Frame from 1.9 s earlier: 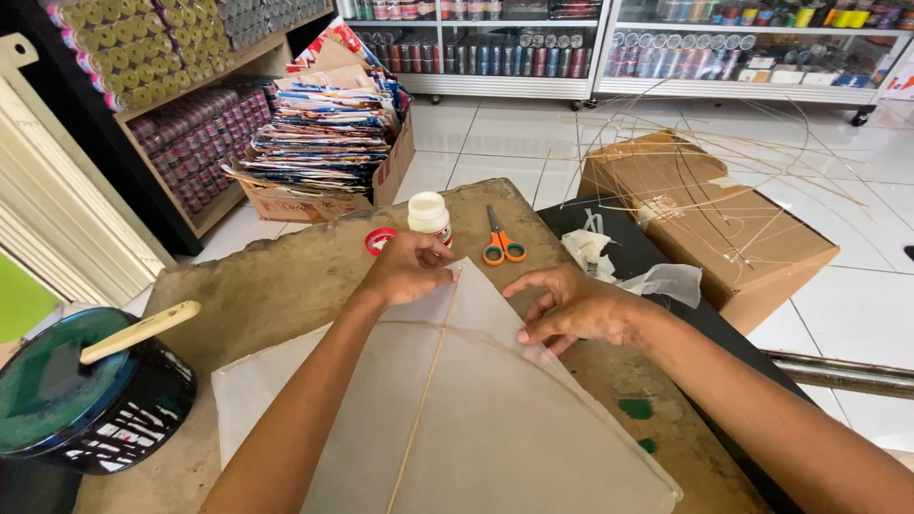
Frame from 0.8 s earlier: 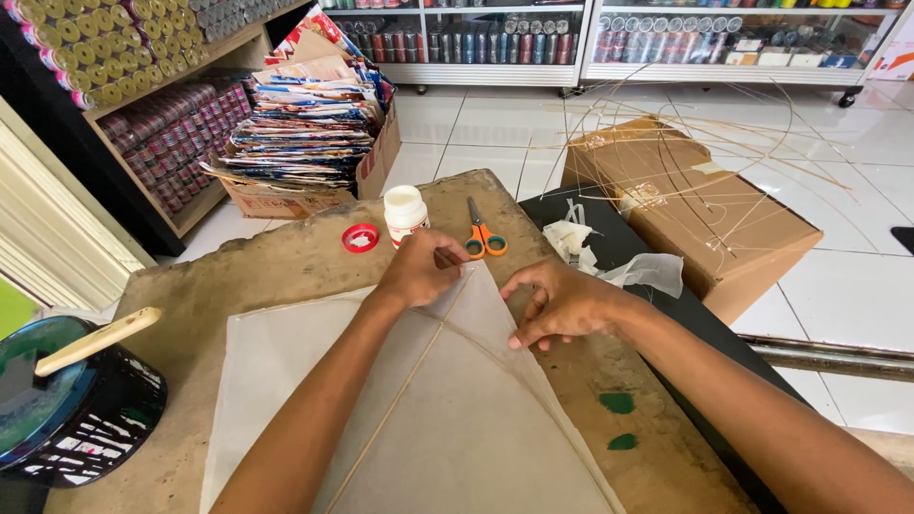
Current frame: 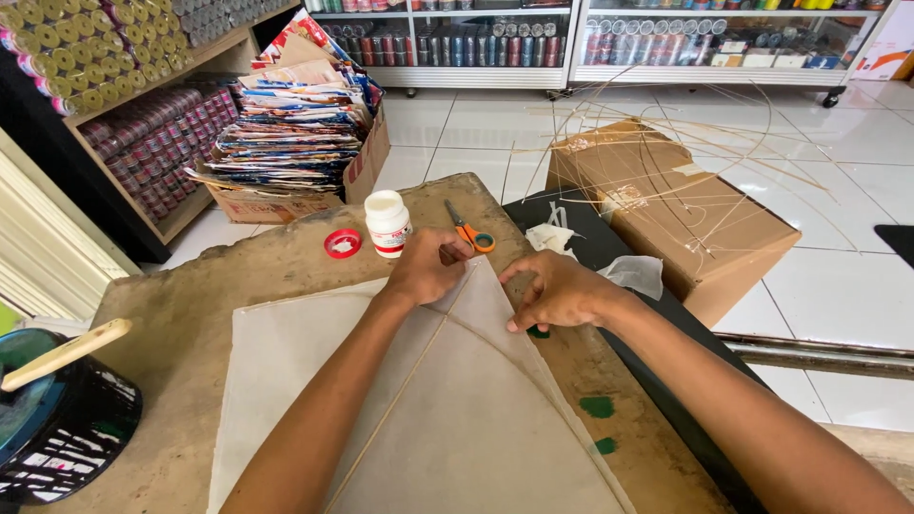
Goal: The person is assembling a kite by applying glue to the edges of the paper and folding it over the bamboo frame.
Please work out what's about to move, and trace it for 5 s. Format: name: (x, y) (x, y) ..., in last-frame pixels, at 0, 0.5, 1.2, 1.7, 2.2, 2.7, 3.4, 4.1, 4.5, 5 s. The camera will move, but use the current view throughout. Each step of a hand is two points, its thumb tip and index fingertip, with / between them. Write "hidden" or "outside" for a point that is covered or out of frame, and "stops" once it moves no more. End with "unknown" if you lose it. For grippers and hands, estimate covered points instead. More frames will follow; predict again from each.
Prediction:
white glue jar with red label: (388, 224) (388, 224) (388, 224) (388, 224) (382, 218) (394, 242) stops
left hand: (463, 264)/(473, 257) (462, 264)/(472, 256) (465, 263)/(476, 253) (419, 262)/(415, 255) (400, 245)/(370, 210) (405, 268)/(383, 231) (405, 269)/(382, 233) (404, 265)/(379, 233) (401, 269)/(380, 234) (398, 269)/(375, 234)
right hand: (511, 333)/(505, 285) (513, 332)/(508, 281) (517, 330)/(511, 291) (485, 294)/(486, 273) (383, 240)/(380, 197) (400, 263)/(391, 242) (402, 268)/(398, 250) (399, 265)/(396, 248) (392, 265)/(386, 248) (394, 268)/(388, 252)

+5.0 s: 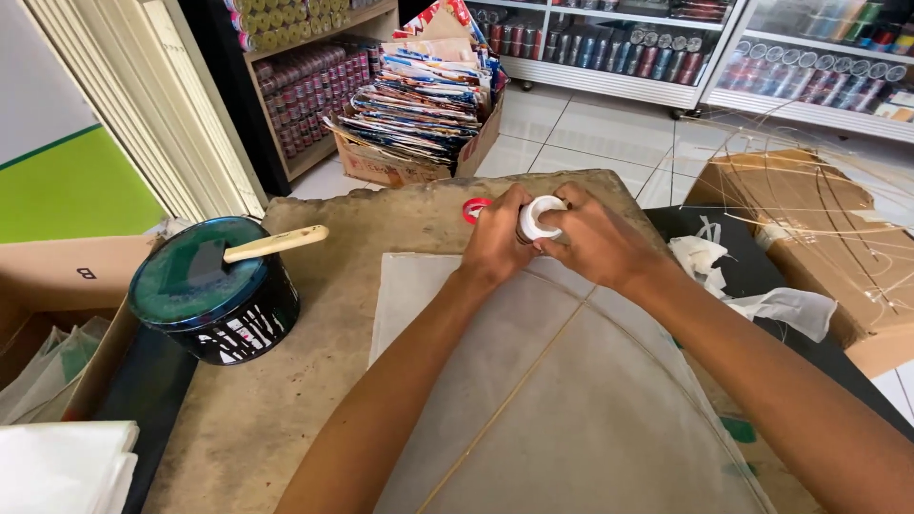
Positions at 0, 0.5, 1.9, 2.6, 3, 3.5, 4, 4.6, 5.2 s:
white paper kite with bamboo frame: (540, 378) (540, 378) (540, 378) (540, 378) (540, 378) (546, 361) stops
white glue jar with red label: (538, 221) (539, 221) (540, 219) (541, 209) (550, 211) stops
left hand: (540, 247)/(531, 208) (540, 247)/(530, 209) (544, 250)/(529, 207) (554, 235)/(538, 186) (563, 224)/(563, 193) (617, 282)/(627, 272) stops
right hand: (541, 244)/(537, 228) (540, 245)/(539, 227) (549, 250)/(550, 200) (571, 252)/(574, 202) (655, 275)/(647, 246) (644, 276)/(633, 254) (643, 281)/(634, 258) (642, 282)/(631, 262) (651, 285)/(634, 274)

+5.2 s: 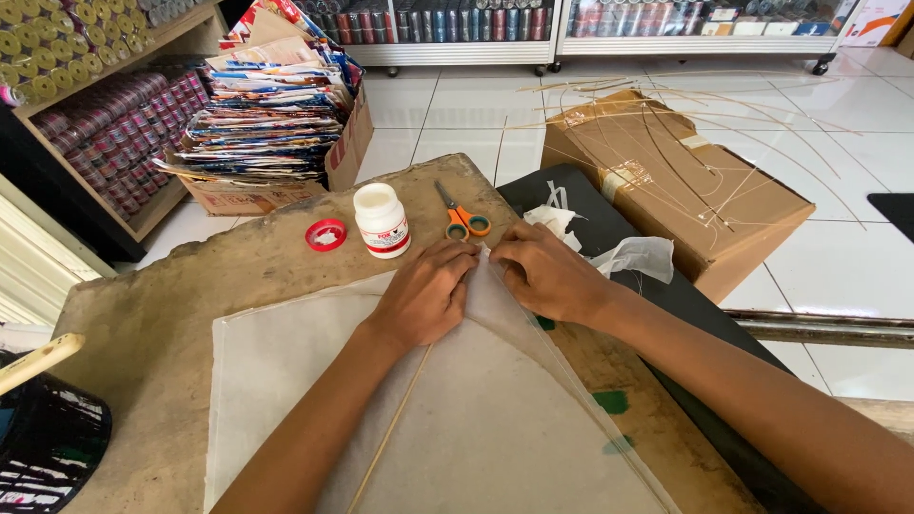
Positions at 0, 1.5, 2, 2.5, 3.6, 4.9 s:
left hand: (461, 277)/(481, 268) (459, 278)/(478, 279) (469, 280)/(479, 276) (445, 251)/(438, 242) (386, 245)/(346, 202) (480, 285)/(493, 249)
right hand: (505, 271)/(490, 262) (525, 287)/(499, 282) (523, 308)/(513, 282) (478, 267)/(474, 241) (366, 244)/(370, 213) (510, 306)/(512, 275)

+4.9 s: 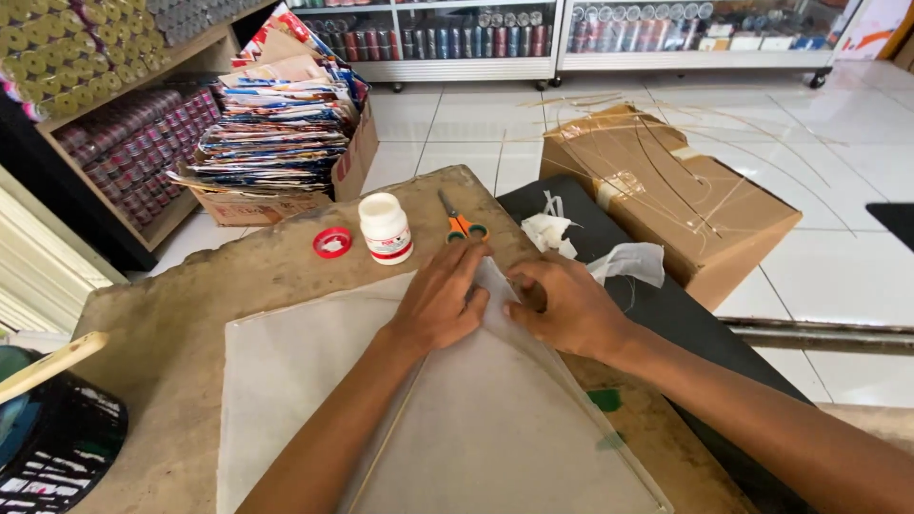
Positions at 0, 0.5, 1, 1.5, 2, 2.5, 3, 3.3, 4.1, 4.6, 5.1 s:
left hand: (479, 289)/(491, 255) (480, 298)/(493, 293) (473, 297)/(496, 296) (469, 298)/(497, 295) (465, 300)/(500, 293) (465, 298)/(498, 294) (464, 300)/(496, 296) (465, 298)/(498, 295) (504, 330)/(496, 307) (508, 337)/(486, 339) (510, 342)/(519, 328)
right hand: (506, 309)/(509, 280) (512, 313)/(511, 285) (507, 313)/(509, 283) (521, 328)/(516, 306) (541, 354)/(542, 336) (524, 331)/(509, 284) (542, 345)/(508, 292) (573, 366)/(528, 319) (547, 353)/(536, 324) (550, 349)/(536, 323) (556, 353)/(534, 331)

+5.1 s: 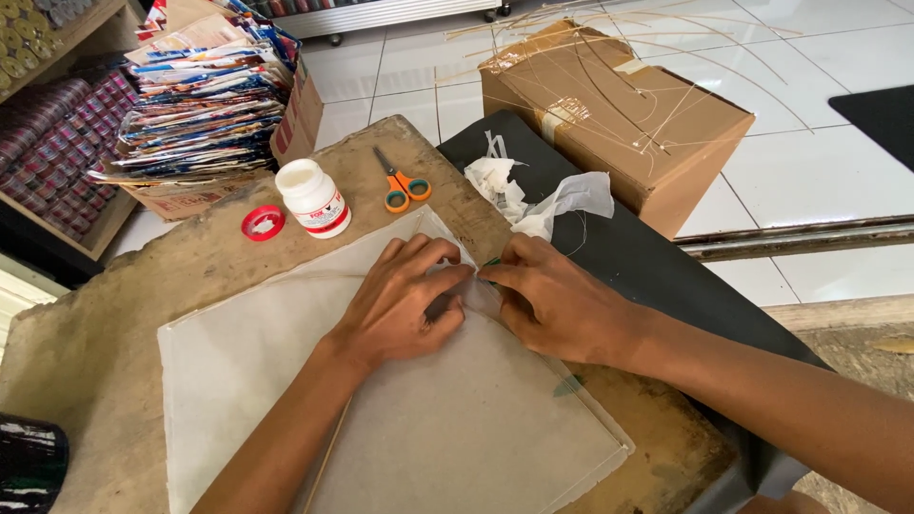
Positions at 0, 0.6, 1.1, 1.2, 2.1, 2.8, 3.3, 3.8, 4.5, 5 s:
left hand: (458, 299)/(467, 283) (443, 303)/(467, 283) (443, 301)/(467, 284) (441, 302)/(467, 283) (432, 291)/(437, 235) (430, 293)/(441, 245) (428, 292)/(448, 247) (436, 294)/(449, 263) (487, 333)/(494, 321) (473, 334)/(491, 312)
right hand: (506, 303)/(483, 283) (525, 318)/(510, 318) (528, 313)/(492, 292) (536, 317)/(499, 306) (498, 268)/(461, 249) (497, 278)/(472, 272) (540, 304)/(500, 291) (527, 331)/(508, 305) (534, 339)/(506, 305) (541, 341)/(508, 315)

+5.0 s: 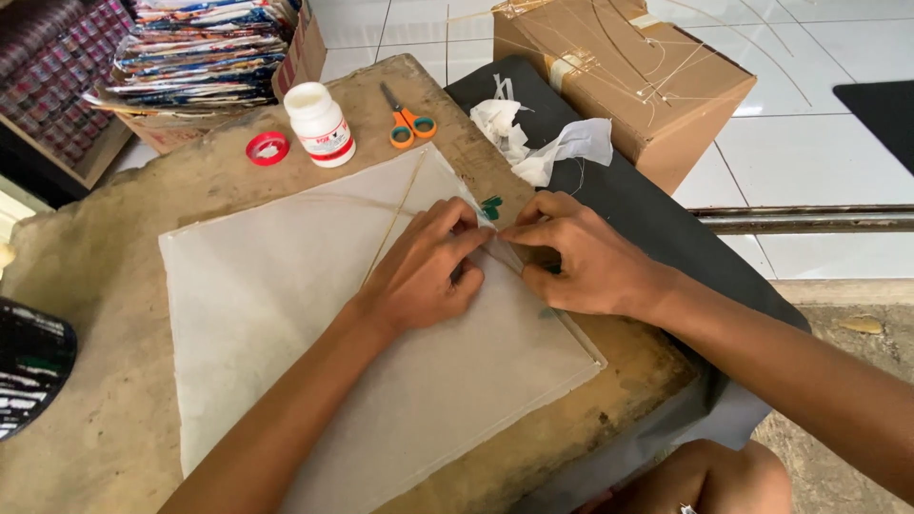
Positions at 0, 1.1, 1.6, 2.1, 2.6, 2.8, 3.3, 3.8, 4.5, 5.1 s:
left hand: (468, 260)/(487, 243) (458, 262)/(489, 226) (362, 171)/(342, 157) (331, 147)/(273, 98) (328, 152)/(274, 107) (327, 150)/(274, 106) (330, 151)/(277, 110) (331, 150)/(278, 106) (472, 251)/(478, 242) (482, 254)/(485, 256)
right hand: (531, 268)/(502, 244) (556, 231)/(521, 218) (412, 153)/(402, 124) (305, 142)/(303, 108) (314, 150)/(314, 114) (311, 146)/(310, 115) (311, 143)/(311, 114) (320, 138)/(305, 92) (514, 221)/(488, 202) (540, 260)/(511, 252)

